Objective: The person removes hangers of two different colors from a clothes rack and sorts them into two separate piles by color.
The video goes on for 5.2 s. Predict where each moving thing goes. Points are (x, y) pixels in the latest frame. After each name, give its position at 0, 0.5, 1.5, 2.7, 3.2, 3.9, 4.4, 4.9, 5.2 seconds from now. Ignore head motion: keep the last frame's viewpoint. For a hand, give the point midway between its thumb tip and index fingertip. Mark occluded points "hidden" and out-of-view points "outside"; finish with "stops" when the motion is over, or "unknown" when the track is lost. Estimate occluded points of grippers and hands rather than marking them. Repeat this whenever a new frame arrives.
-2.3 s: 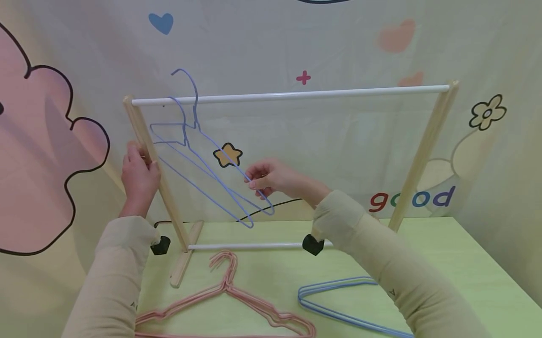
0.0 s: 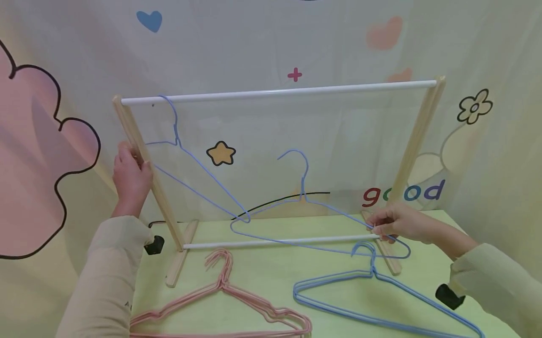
blue wire hanger: (310, 221) (325, 239) (357, 267) hidden (379, 292) stops
right hand: (367, 229) (380, 242) (412, 268) unknown

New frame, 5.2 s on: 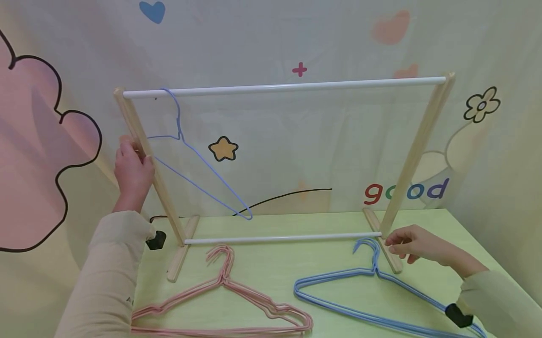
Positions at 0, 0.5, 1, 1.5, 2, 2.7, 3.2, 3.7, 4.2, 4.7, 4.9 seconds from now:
blue wire hanger: (186, 162) (186, 162) (186, 162) (186, 162) (186, 162) (186, 162) (185, 164) (199, 146) (228, 145) (263, 166) (273, 172)
right hand: (382, 243) (353, 228) (325, 213) (300, 202) (274, 195) (245, 190) (237, 196) (249, 186) (287, 181) (327, 193) (338, 197)

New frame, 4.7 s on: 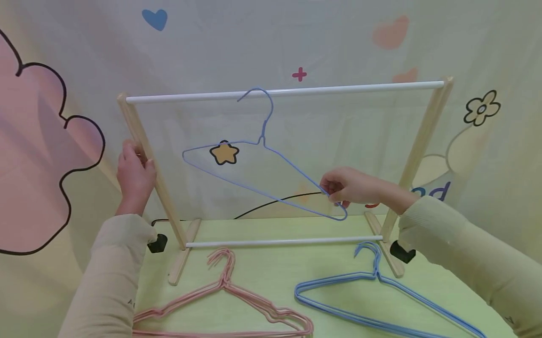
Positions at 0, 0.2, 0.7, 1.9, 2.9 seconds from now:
blue wire hanger: (263, 169) (273, 176) (298, 183) (342, 222) (368, 263)
right hand: (327, 196) (338, 200) (360, 210) (401, 249) (437, 284)

